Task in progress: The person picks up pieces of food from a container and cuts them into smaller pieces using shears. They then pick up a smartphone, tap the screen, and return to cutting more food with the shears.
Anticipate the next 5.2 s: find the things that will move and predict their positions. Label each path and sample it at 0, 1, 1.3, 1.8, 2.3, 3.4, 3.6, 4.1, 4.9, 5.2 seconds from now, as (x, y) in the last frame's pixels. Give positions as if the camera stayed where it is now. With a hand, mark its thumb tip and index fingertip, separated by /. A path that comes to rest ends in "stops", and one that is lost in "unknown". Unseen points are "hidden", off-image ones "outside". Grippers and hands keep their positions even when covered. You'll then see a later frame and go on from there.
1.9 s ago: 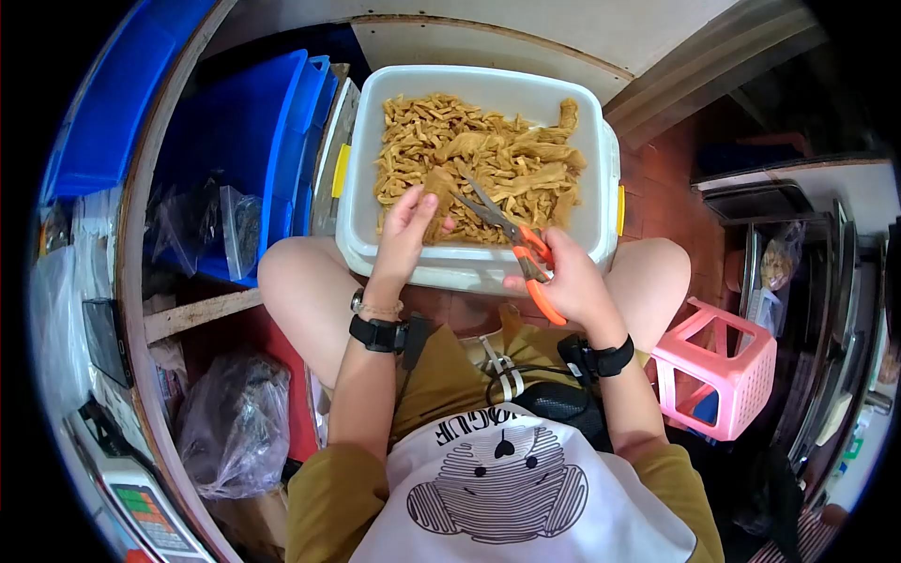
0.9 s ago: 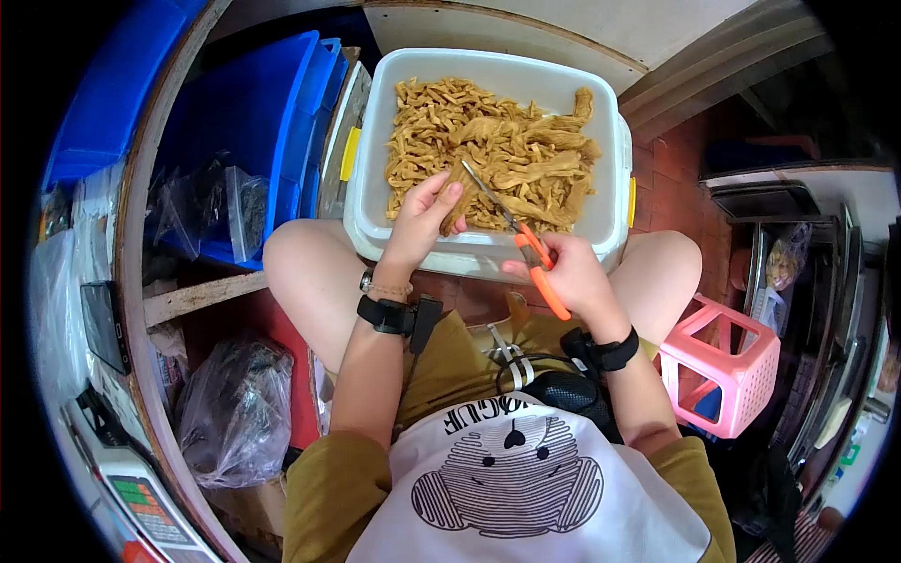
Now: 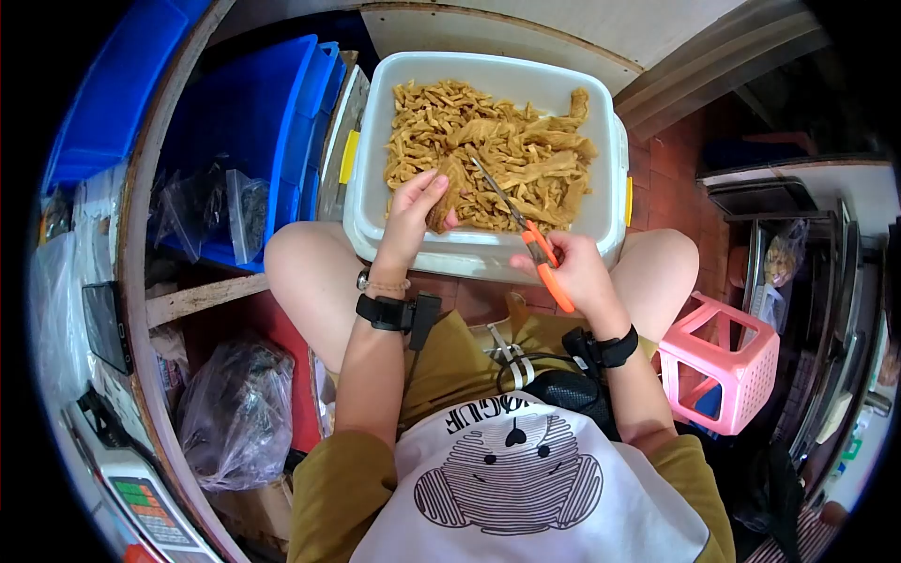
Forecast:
orange-handled shears: (528, 232) (513, 240) (513, 238) (517, 237) (514, 240) (520, 243) (510, 242) (508, 243) (518, 236) (510, 241)
long flat strip of tan dried food: (443, 197) (453, 204) (461, 217) (454, 195) (462, 210) (447, 207) (453, 211) (443, 211) (445, 199) (451, 204)
left hand: (445, 175)/(457, 184) (461, 185)/(472, 191) (470, 200)/(477, 209) (457, 183)/(474, 183) (470, 191)/(476, 202) (451, 183)/(450, 180) (457, 189)/(456, 187) (452, 191)/(451, 190) (447, 180)/(444, 168) (455, 185)/(448, 179)
right hand: (515, 261)/(551, 262) (503, 267)/(534, 260) (503, 268)/(532, 259) (506, 269)/(544, 248) (502, 271)/(539, 256) (507, 273)/(554, 265) (493, 273)/(538, 267) (495, 270)/(537, 269) (504, 268)/(542, 255) (495, 273)/(540, 266)

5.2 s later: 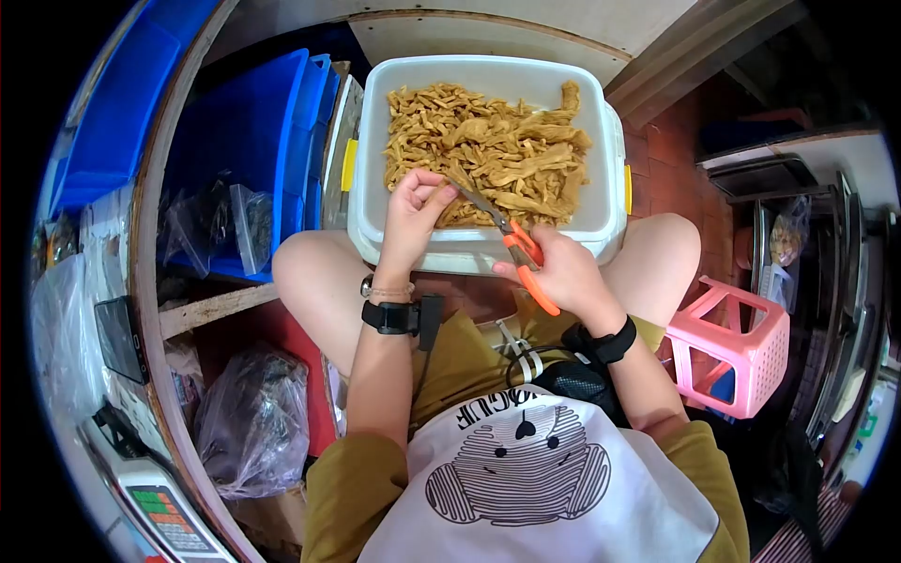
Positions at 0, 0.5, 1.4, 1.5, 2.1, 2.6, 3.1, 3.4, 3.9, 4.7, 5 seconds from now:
long flat strip of tan dried food: (449, 203) (456, 198) (448, 195) (445, 196) (450, 207) (436, 180) (450, 200) (434, 196) (444, 200) (435, 196) (444, 214)
left hand: (451, 184)/(444, 179) (455, 183)/(447, 178) (463, 186)/(465, 180) (466, 190)/(466, 184) (471, 207)/(474, 201) (447, 174)/(449, 171) (469, 196)/(470, 193) (453, 191)/(453, 189) (467, 207)/(466, 204) (445, 186)/(451, 177) (456, 196)/(462, 196)

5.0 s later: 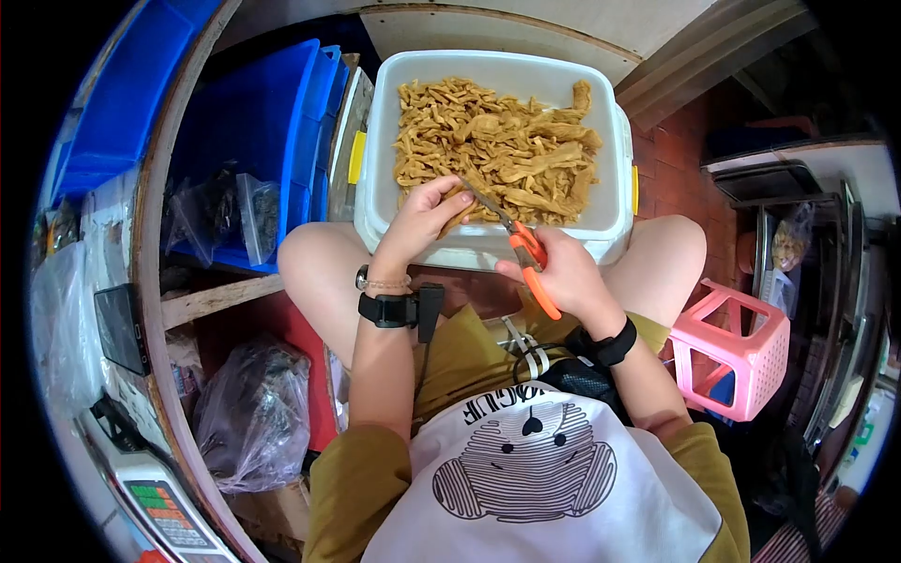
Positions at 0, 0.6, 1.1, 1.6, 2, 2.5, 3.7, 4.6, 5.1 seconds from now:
orange-handled shears: (514, 234) (513, 241) (524, 224) (518, 233) (525, 231) (526, 241) (533, 226) (528, 228) (528, 235)
left hand: (469, 191)/(475, 191) (478, 200)/(474, 212) (455, 188)/(454, 181) (462, 188)/(454, 185) (461, 182)/(453, 181) (474, 206)/(475, 198) (456, 177)/(453, 167) (465, 184)/(462, 184) (485, 201)/(486, 203)
right hand: (501, 266)/(538, 253) (500, 268)/(528, 273) (518, 255)/(552, 255) (513, 266)/(553, 259) (515, 261)/(553, 258) (517, 277)/(547, 257) (522, 252)/(557, 246) (520, 256)/(555, 251) (516, 265)/(546, 242)

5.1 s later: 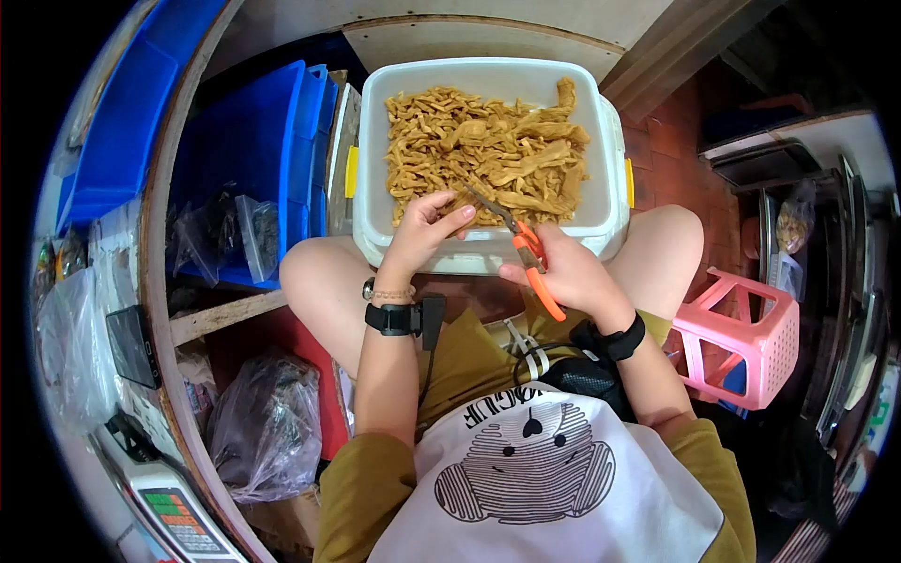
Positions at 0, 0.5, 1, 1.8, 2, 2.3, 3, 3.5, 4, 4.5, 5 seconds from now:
orange-handled shears: (517, 236) (519, 241) (528, 221) (532, 216) (528, 213) (525, 214) (529, 225) (521, 229) (515, 226) stops
long flat strip of tan dried food: (456, 207) (455, 210) (455, 202) (454, 204) (457, 199) (456, 200) (430, 194) (435, 199) (423, 191) (424, 188) (429, 194)
left hand: (471, 206)/(472, 208) (473, 215)/(466, 218) (459, 221)/(429, 159) (456, 217)/(458, 187) (458, 217)/(462, 179) (457, 212)/(452, 180) (444, 185)/(444, 167) (456, 197)/(455, 178) (430, 185)/(428, 168) (435, 183)/(427, 163) (444, 184)/(435, 167)
right hand: (506, 267)/(536, 242) (504, 271)/(526, 250) (526, 261)/(519, 247) (528, 264)/(519, 243) (532, 251)/(520, 247) (531, 246)/(519, 250) (513, 259)/(539, 258) (499, 265)/(524, 257) (504, 256)/(536, 253) (502, 265)/(519, 245) (502, 267)/(529, 247)

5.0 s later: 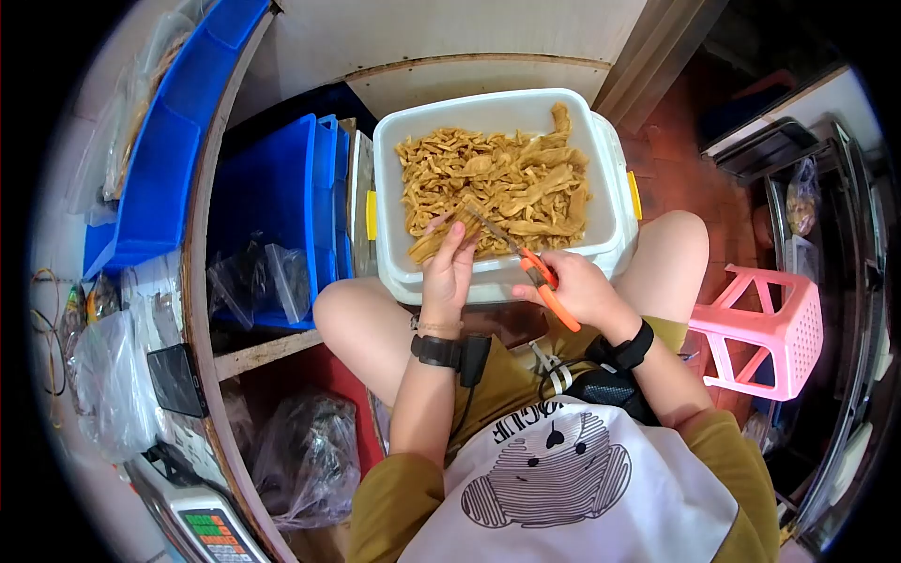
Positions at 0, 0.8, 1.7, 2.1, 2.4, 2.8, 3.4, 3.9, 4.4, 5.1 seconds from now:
orange-handled shears: (524, 256) (512, 264) (516, 262) (516, 263) (520, 262) (575, 217) (520, 472) (602, 481) (600, 265) (605, 277)
long flat strip of tan dried food: (443, 232) (429, 239) (442, 238) (437, 236) (449, 240) (415, 237) (429, 236) (444, 233) (426, 245) (451, 220)
left hand: (456, 222)/(447, 207) (447, 226)/(438, 212) (455, 220)/(448, 204) (451, 220)/(451, 212) (468, 229)/(463, 214) (432, 220)/(427, 209) (448, 218)/(445, 214) (454, 230)/(446, 211) (462, 258)/(448, 219) (469, 244)/(481, 203)
right hand: (516, 292)/(540, 270) (507, 294)/(528, 284) (503, 290)/(536, 283) (504, 292)/(532, 291) (503, 288)/(535, 290) (591, 251)/(620, 236) (530, 504)/outside (570, 522)/outside (632, 311)/(661, 247) (620, 323)/(636, 270)

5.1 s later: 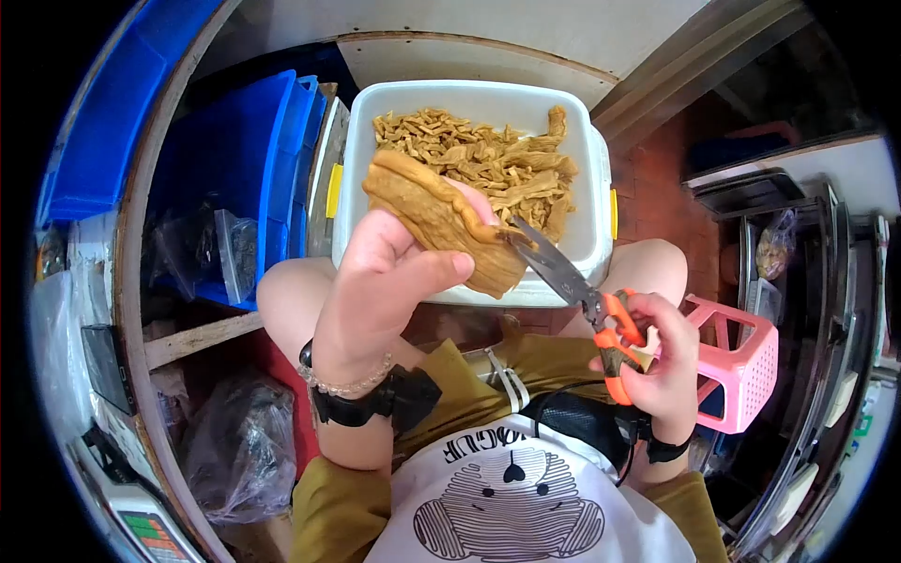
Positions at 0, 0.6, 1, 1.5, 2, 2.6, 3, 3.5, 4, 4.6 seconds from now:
orange-handled shears: (593, 305) (609, 313) (608, 315) (609, 320) (603, 321) (598, 321) (610, 328) (630, 310) (634, 307) (617, 314)
long flat strip of tan dried food: (443, 222) (441, 206) (450, 211) (466, 213) (476, 212) (479, 221) (491, 214) (464, 214) (471, 233) (499, 255)
left hand: (464, 258)/(483, 207) (455, 223)/(469, 193) (470, 229)/(482, 197) (484, 238)/(504, 203) (485, 227)/(485, 172) (491, 237)/(487, 181) (494, 240)/(494, 176) (478, 239)/(490, 182) (490, 302)/(493, 204) (459, 286)/(512, 215)
right hand: (601, 357)/(627, 304) (606, 360)/(639, 316) (617, 362)/(643, 321) (626, 365)/(644, 328) (609, 370)/(637, 348) (614, 367)/(635, 337) (615, 370)/(642, 347) (608, 359)/(646, 328) (643, 341)/(674, 311) (633, 352)/(671, 305)

